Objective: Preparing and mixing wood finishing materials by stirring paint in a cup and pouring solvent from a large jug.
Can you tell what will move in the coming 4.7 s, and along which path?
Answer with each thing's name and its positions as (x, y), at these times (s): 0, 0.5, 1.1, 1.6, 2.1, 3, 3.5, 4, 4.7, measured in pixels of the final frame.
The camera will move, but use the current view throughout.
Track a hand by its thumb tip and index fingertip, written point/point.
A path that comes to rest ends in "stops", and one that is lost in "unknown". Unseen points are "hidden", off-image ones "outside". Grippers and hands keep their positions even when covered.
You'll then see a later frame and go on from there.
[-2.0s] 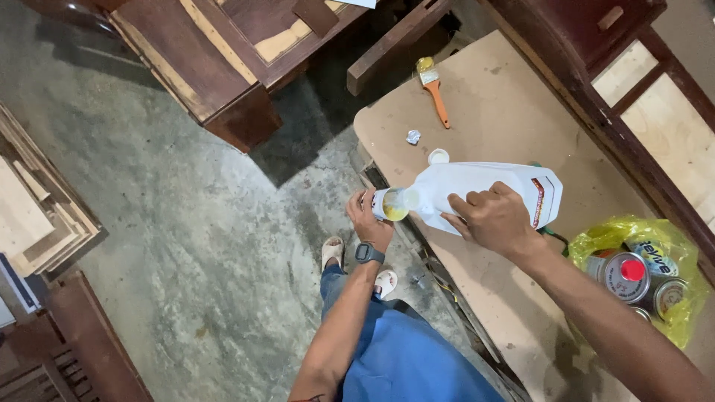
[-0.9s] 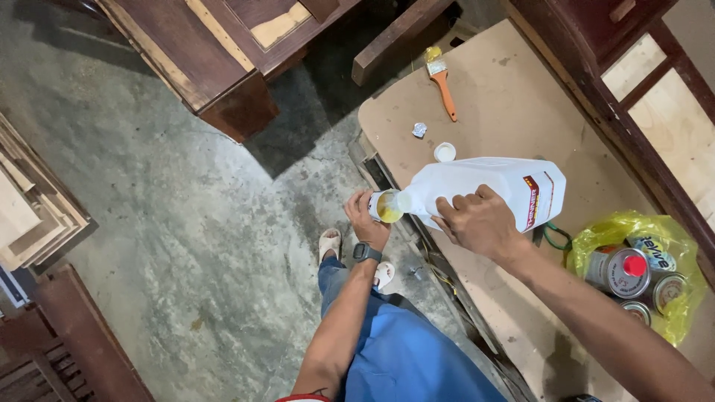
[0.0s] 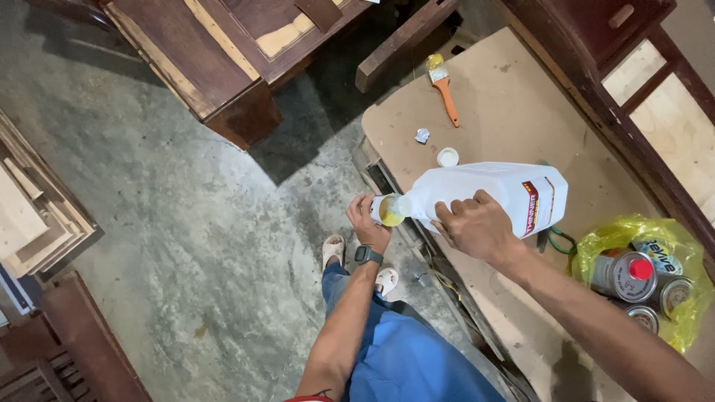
right hand: (438, 222)/(439, 209) (435, 222)/(436, 208) (436, 223)/(438, 208) (435, 222)/(435, 210) (431, 220)/(432, 209) (430, 218)/(438, 224) (428, 217)/(436, 225) stops

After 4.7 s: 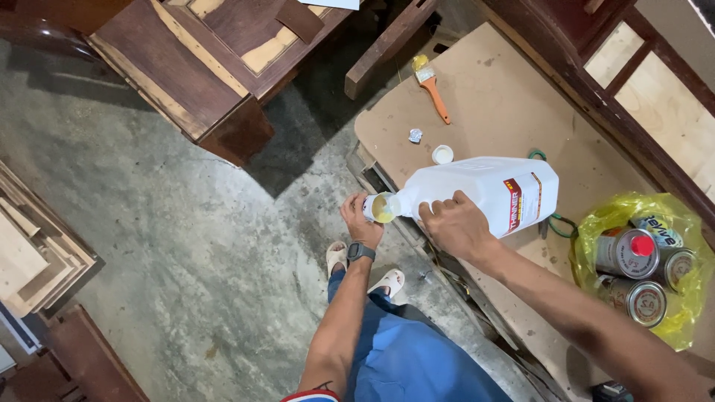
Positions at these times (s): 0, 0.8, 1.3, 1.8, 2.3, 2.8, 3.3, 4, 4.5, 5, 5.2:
large white plastic thinner jug: (479, 192) (481, 192) (483, 194) (487, 195) (522, 196) (571, 212) (563, 224) (553, 220) (560, 217) (566, 219) (570, 220)
small plastic cup of yellow finish: (379, 208) (380, 205) (381, 204) (384, 201) (430, 170) (495, 130) (497, 111) (505, 104) stops
white jug cap: (442, 154) (442, 154) (442, 154) (442, 154) (442, 154) (442, 154) (442, 154) (442, 154) (498, 152) (584, 149) (606, 185)
left hand: (382, 209)/(367, 195) (382, 207)/(368, 193) (382, 205)/(368, 192) (386, 204)/(372, 187) (426, 179)/(417, 156) (487, 149)/(474, 118) (487, 137)/(483, 108) (494, 131)/(496, 92) (435, 176)/(448, 160) (594, 170)/(596, 140) (595, 202)/(609, 178)
right hand: (430, 218)/(435, 223) (424, 215)/(434, 218) (426, 215)/(435, 219) (434, 217)/(438, 205) (499, 199)/(507, 186) (594, 205)/(606, 201) (581, 237)/(606, 241) (594, 242)/(614, 250) (607, 243)/(620, 246) (601, 237)/(617, 240) (603, 232)/(617, 235)

